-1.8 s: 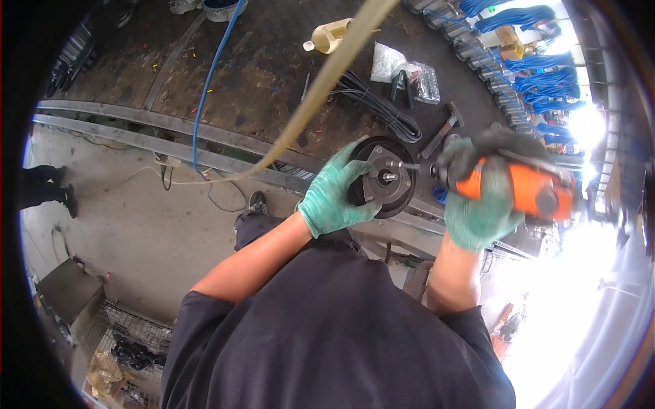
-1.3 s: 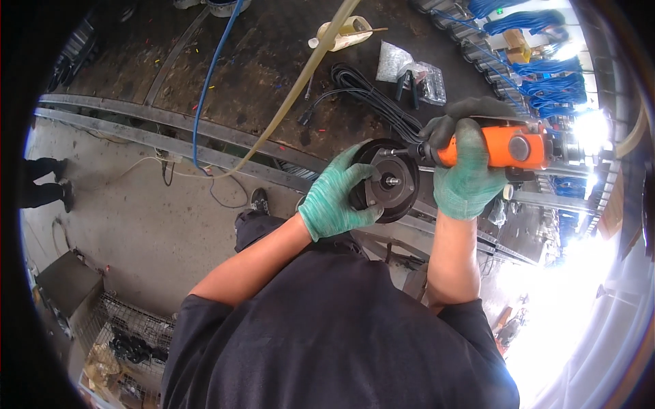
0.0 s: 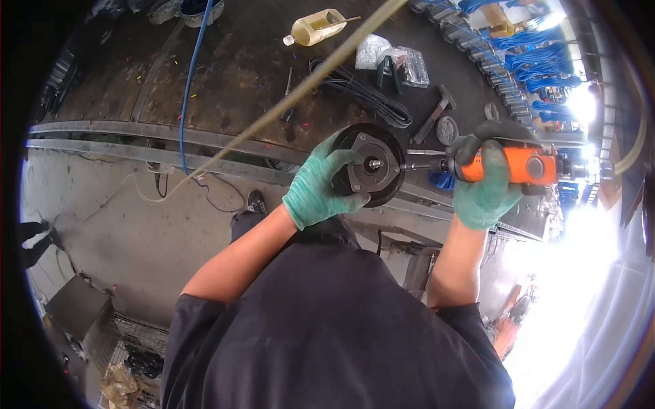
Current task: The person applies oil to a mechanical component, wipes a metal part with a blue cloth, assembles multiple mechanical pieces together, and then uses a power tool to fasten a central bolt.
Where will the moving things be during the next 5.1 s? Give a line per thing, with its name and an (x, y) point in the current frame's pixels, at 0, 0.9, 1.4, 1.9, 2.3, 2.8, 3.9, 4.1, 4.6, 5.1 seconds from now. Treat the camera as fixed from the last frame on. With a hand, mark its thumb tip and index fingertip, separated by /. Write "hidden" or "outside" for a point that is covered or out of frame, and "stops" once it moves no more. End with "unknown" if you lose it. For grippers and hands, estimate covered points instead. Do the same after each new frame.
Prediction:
orange pneumatic screwdriver: (507, 165) (496, 170) (496, 168) (495, 172) (497, 198) (470, 200) (479, 196) (494, 146) (467, 117) (463, 114)
left hand: (360, 198)/(359, 157) (358, 198)/(357, 158) (362, 207)/(360, 158) (362, 209)/(360, 160) (363, 208)/(364, 156) (360, 212)/(362, 156) (360, 202)/(359, 156) (360, 195)/(359, 156) stops
right hand: (488, 146)/(493, 127) (465, 149)/(474, 131) (470, 152)/(478, 128) (469, 155)/(477, 131) (476, 181)/(487, 148) (419, 182)/(426, 153) (443, 180)/(451, 134) (465, 125)/(471, 96) (427, 96)/(434, 79) (416, 93)/(420, 77)

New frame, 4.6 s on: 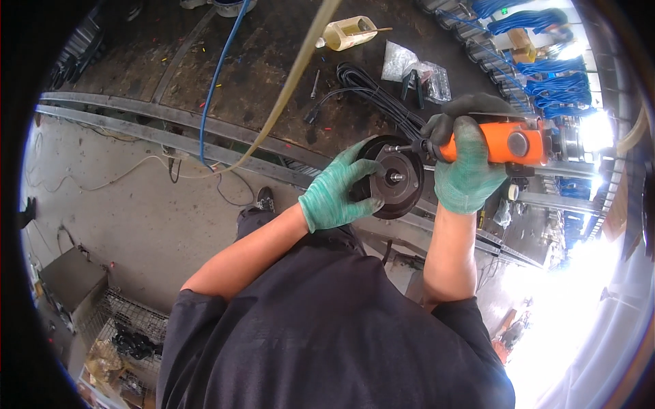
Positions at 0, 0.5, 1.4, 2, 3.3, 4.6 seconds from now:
orange pneumatic screwdriver: (494, 143) (491, 140) (514, 199) (527, 209) (484, 227) (518, 162)
right hand: (460, 118)/(468, 103) (450, 114)/(455, 99) (493, 178)/(499, 157) (509, 189)/(513, 156) (431, 199)/(436, 186) (485, 139)/(492, 115)

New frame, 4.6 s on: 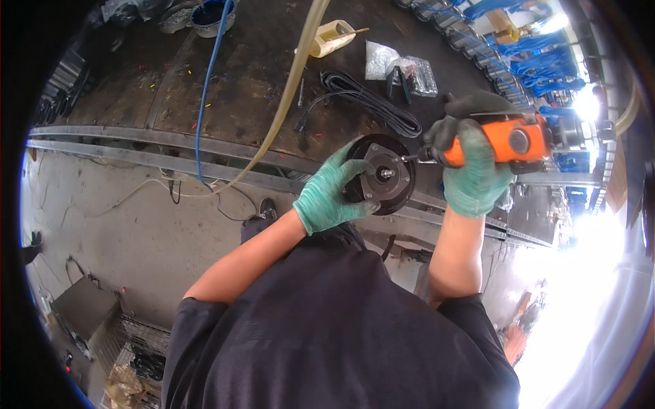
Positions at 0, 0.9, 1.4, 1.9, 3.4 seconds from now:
orange pneumatic screwdriver: (498, 141) (506, 177) (501, 182) (499, 179) (248, 91)
left hand: (373, 207)/(371, 168) (371, 208)/(368, 166) (371, 209)/(368, 168) (371, 209)/(368, 168) (373, 212)/(351, 148)
right hand: (461, 123)/(466, 98) (489, 161)/(492, 141) (478, 161)/(482, 147) (466, 161)/(479, 144) (272, 92)/(263, 88)

